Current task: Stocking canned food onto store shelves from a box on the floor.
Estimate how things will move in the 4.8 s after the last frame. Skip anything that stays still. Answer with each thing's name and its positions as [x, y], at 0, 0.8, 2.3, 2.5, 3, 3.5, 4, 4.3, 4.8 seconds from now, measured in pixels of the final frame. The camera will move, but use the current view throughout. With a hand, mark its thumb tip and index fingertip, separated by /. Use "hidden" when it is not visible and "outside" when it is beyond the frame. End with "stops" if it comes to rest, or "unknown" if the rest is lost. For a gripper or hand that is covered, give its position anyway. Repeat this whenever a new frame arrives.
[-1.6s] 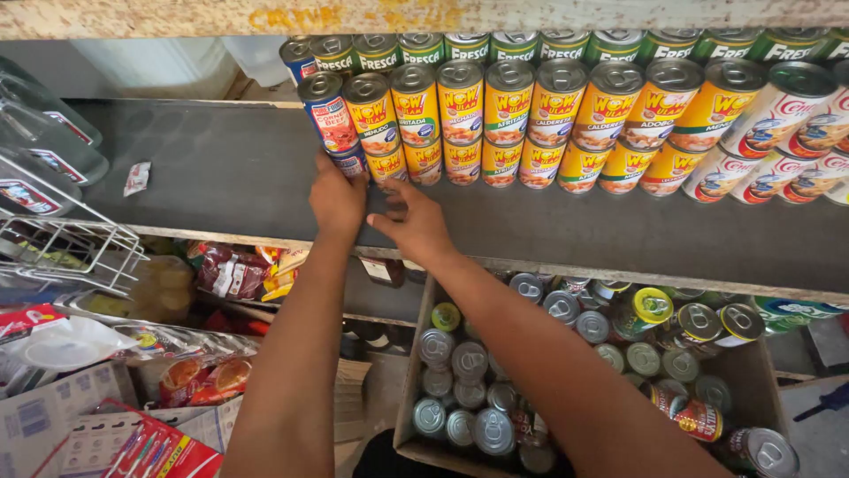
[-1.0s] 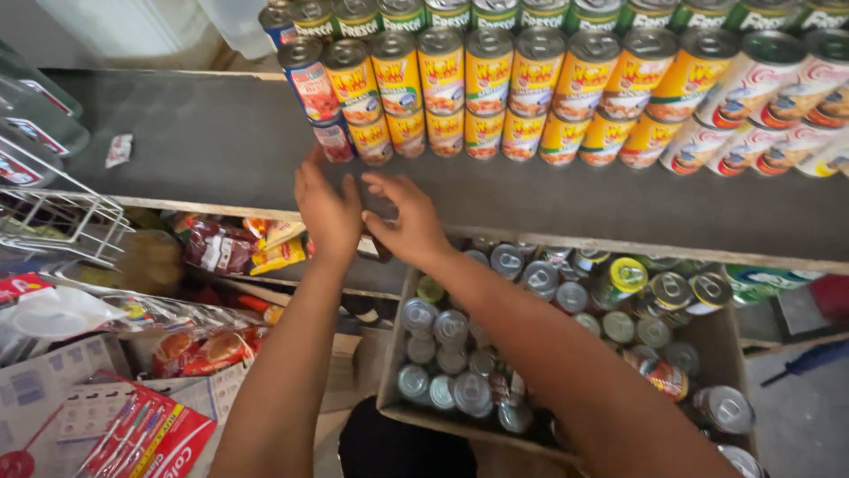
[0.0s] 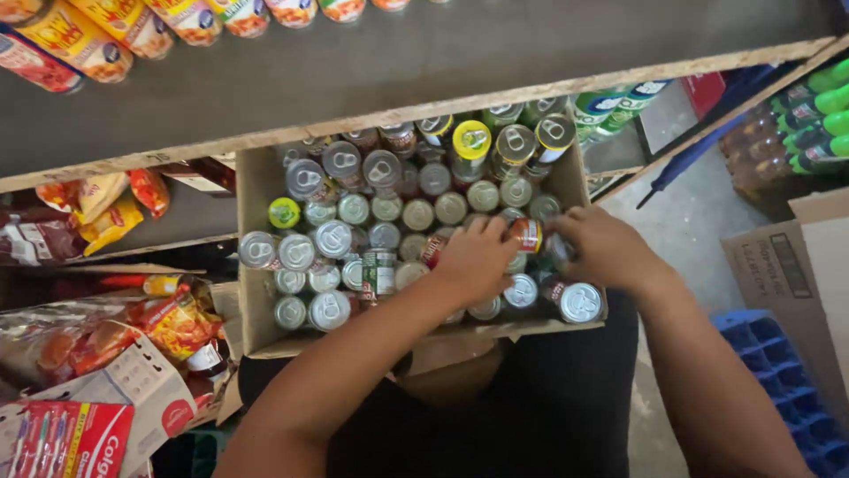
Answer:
red Family's sardine can: [520, 235] [520, 235] [520, 235] [520, 235] [520, 235] [520, 235] [423, 258] [410, 275] [397, 273]
red Family's sardine can: hidden hidden [439, 254] [437, 255] [400, 233] [393, 200] [392, 214] stops
red can with gold pull-tab lid: hidden hidden [455, 289] [460, 284] [460, 221] [451, 194] [436, 188] stops
can with silver pull-tab lid: [574, 301] [552, 193] [530, 186] stops
can with silver pull-tab lid: [482, 277] [526, 235] [470, 177] stops
left hand: [507, 291]/[513, 254] [541, 266]/[522, 209] [441, 281]/[437, 263] [437, 286]/[430, 257] [414, 245]/[393, 212] [396, 224]/[400, 183] [446, 275]/[441, 235] [441, 284]/[423, 243] [393, 273]/[375, 247]
right hand: [566, 279]/[549, 234] [531, 211]/[546, 170] [458, 313]/[443, 262] [461, 309]/[449, 262] [450, 254]/[452, 204] [445, 215]/[445, 166] [436, 209]/[423, 173] [447, 249]/[452, 222] [420, 284]/[406, 226]

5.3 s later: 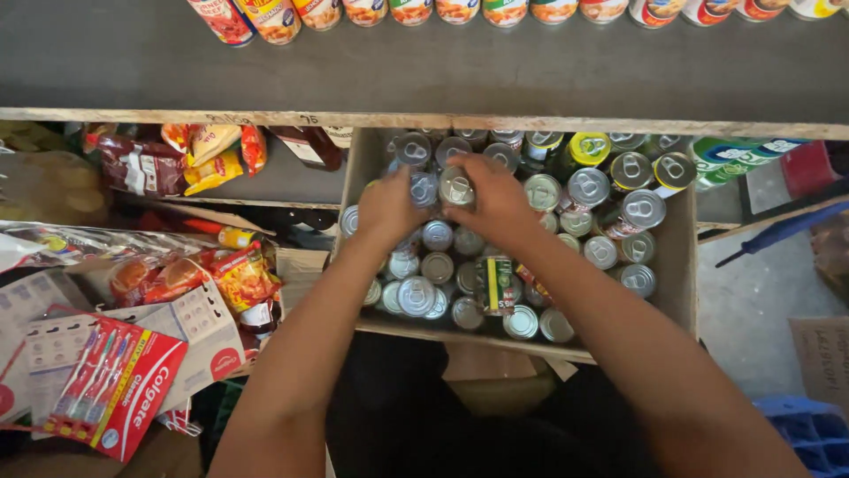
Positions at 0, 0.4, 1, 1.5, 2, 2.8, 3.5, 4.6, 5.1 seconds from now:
red-brown can with silver lid and gold base: [417, 296] [417, 296] [417, 296] [415, 282] [450, 219] [465, 227] stops
red can with yellow trim and barcode: hidden hidden [534, 274] [534, 274] [534, 274] hidden hidden [654, 262] [639, 266]
left hand: [427, 214]/[409, 177] [412, 208]/[399, 179] [407, 218]/[396, 188] [376, 237]/[354, 193] [400, 287]/[401, 275] [414, 306]/[435, 287] [425, 316]/[427, 289] [483, 295]/[467, 244] [478, 297]/[463, 246]
right hand: [445, 213]/[451, 160] [454, 208]/[451, 167] [441, 242]/[431, 210] [414, 311]/[396, 265] [442, 245]/[436, 210] [505, 304]/[491, 274] [483, 301]/[517, 262] [568, 246]/[591, 199] [533, 277]/[539, 249]

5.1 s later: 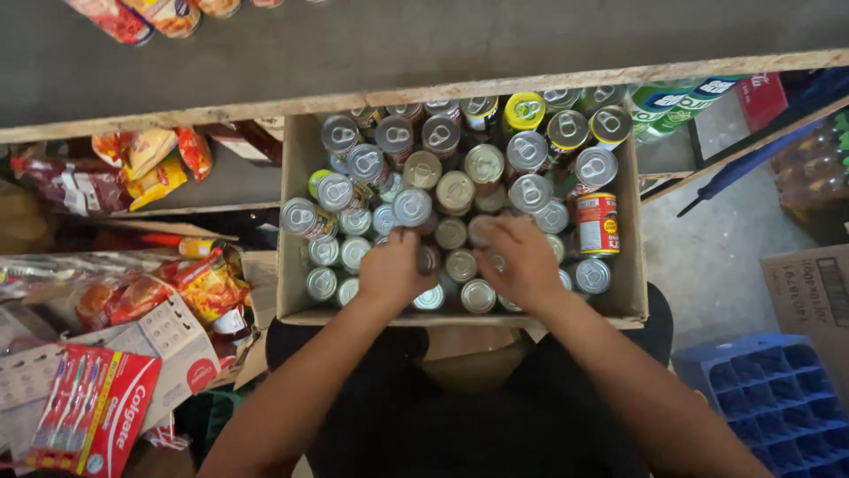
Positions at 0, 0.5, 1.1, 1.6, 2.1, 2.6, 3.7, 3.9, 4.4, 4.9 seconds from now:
red Family's sardine can: [422, 171] [422, 171] [422, 171] [422, 171] [422, 171] [423, 183] [399, 31] [411, 32] [415, 25] [420, 41]
red Family's sardine can: [455, 193] [455, 193] [455, 193] [455, 193] [455, 193] [456, 195] [505, 15] [501, 26] [500, 15] outside
red-brown can with silver lid and gold base: [413, 208] [413, 208] [407, 210] [401, 235] [419, 269] stops
red and orange labeled can: hidden [430, 267] [469, 261] [457, 292] [466, 304] stops
left hand: [435, 278]/[414, 229] [418, 278]/[408, 238] [428, 225]/[400, 186] [424, 240]/[385, 208] [417, 224]/[397, 220] [422, 208]/[423, 170] [404, 31]/outside [417, 32]/outside [433, 51]/outside [434, 61]/[395, 6]
right hand: [482, 252]/[482, 223] [452, 303]/[443, 239] [470, 283]/[485, 240] [462, 289]/[468, 269] [470, 267]/[474, 254] [454, 227]/[458, 177] [500, 23]/outside [489, 33]/outside [480, 64]/outside outside

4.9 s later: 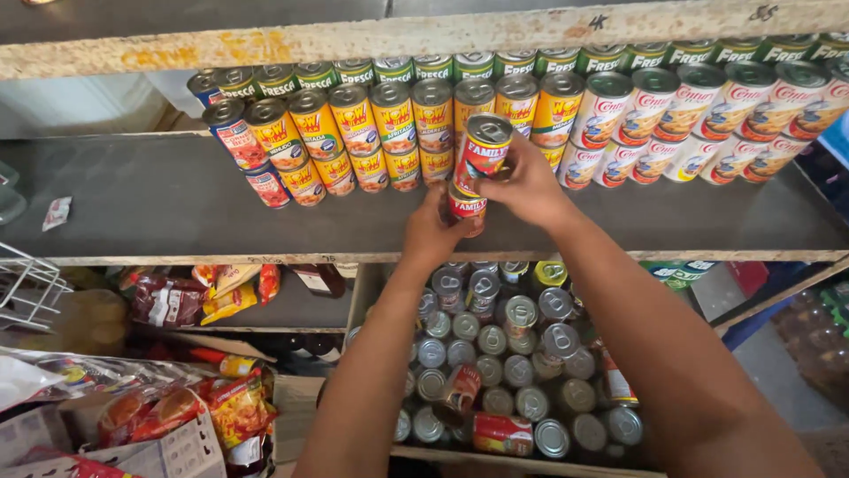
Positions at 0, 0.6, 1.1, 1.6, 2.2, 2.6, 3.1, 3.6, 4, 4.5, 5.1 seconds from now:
red Family's sardine can: [466, 207] [467, 203] [359, 205] [241, 212] [214, 183] [225, 172] [222, 164] [219, 176] [219, 176] hidden hidden
red Family's sardine can: [482, 155] [468, 155] [348, 166] [214, 173] [181, 140] [191, 126] [192, 120] [186, 133] [186, 133] hidden hidden
red-brown can with silver lid and gold base: [458, 393] [458, 393] [458, 393] [458, 393] [458, 393] [458, 393] [458, 393] [458, 393] [458, 393] [458, 393] [445, 374]
red and orange labeled can: [503, 433] [503, 433] [503, 433] [503, 433] [503, 433] [503, 433] [503, 433] [503, 433] [503, 433] [503, 433] [509, 400]
left hand: [478, 222]/[451, 186] [480, 216]/[449, 180] [375, 226]/[336, 190] [265, 229]/[224, 219] [230, 197]/[189, 184] [234, 184]/[198, 161] [241, 179]/[203, 155] [257, 229]/[220, 200] [370, 323]/[371, 305] [428, 352]/[425, 320] [444, 391]/[441, 358]
right hand: [475, 185]/[478, 141] [464, 192]/[464, 158] [370, 219]/[367, 184] [273, 272]/[263, 220] [274, 264]/[269, 215] [269, 261]/[266, 213] [274, 254]/[272, 210] [283, 261]/[270, 229] [409, 309]/[395, 293] [492, 396]/[465, 366] [514, 430]/[507, 388]

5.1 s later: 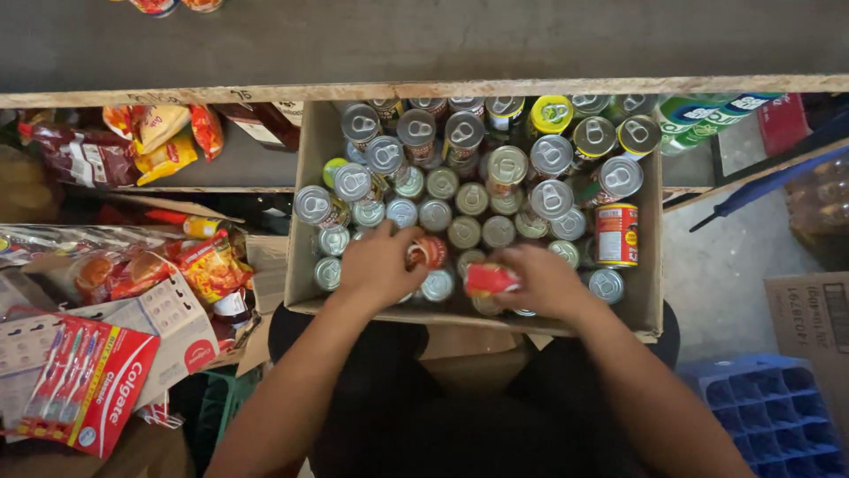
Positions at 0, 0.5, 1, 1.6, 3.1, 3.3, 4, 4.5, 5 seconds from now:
red-brown can with silver lid and gold base: [423, 254] [361, 231] stops
red and orange labeled can: [492, 279] [559, 252] [575, 256] [614, 266] stops
yellow-orange labeled can: hidden hidden hidden [506, 248] [514, 260] [510, 262] [514, 253] [488, 243] [486, 246]
white Young's Town can: hidden hidden hidden hidden [448, 233] [450, 230] [438, 223] [438, 220] [453, 216]
left hand: [421, 271]/[419, 236] [455, 279]/[471, 260] [466, 294]/[473, 250] [487, 241]/[488, 209] [436, 248]/[448, 210] [455, 251]/[447, 208] [455, 234]/[430, 199] [458, 234]/[428, 198] [476, 230]/[441, 186]
right hand: [494, 308]/[491, 266] [549, 276]/[566, 251] [523, 272]/[528, 237] [498, 281]/[489, 245] [497, 283]/[510, 240] [493, 282]/[509, 238] [497, 273]/[515, 227] [485, 264]/[494, 220] [521, 227]/[563, 184]

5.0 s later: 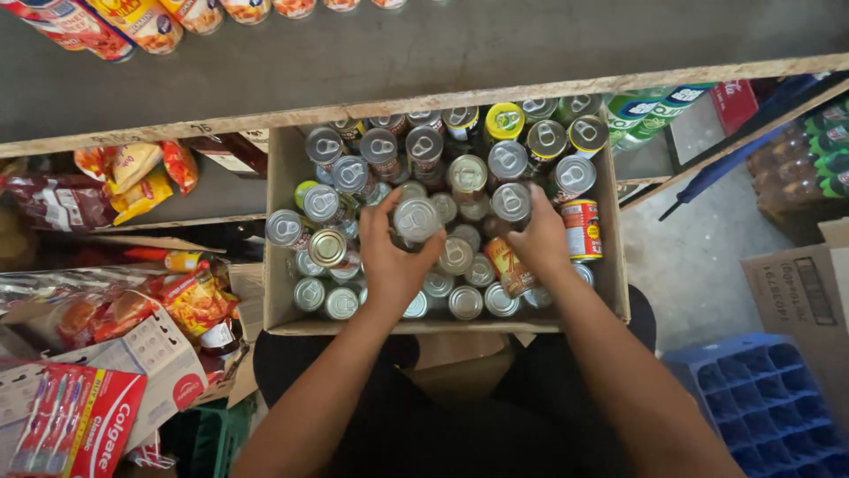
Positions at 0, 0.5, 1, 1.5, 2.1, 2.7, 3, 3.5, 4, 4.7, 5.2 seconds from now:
white Young's Town can: [415, 222] [406, 230] [470, 241] [454, 289] [442, 251] [456, 232] [465, 225] [501, 186] [585, 31] outside outside
white Young's Town can: hidden hidden hidden [373, 232] [373, 232] [391, 238] [401, 240] [423, 191] [467, 45] [488, 51] [496, 52]
left hand: [440, 233]/[401, 194] [430, 240]/[391, 203] [397, 238]/[390, 212] [401, 306]/[390, 296] [401, 315]/[392, 298] [387, 230]/[385, 212] [410, 256]/[387, 220] [443, 207]/[419, 150] [493, 37]/outside [492, 94]/[470, 34] [499, 89]/[480, 33]
right hand: [487, 226]/[523, 181] [502, 230]/[528, 184] [457, 275]/[469, 225] [449, 318]/[452, 266] [444, 280]/[433, 231] [450, 264]/[454, 213] [450, 253]/[453, 207] [477, 230]/[485, 174] [552, 73]/[601, 6] [544, 3]/outside [501, 25]/outside

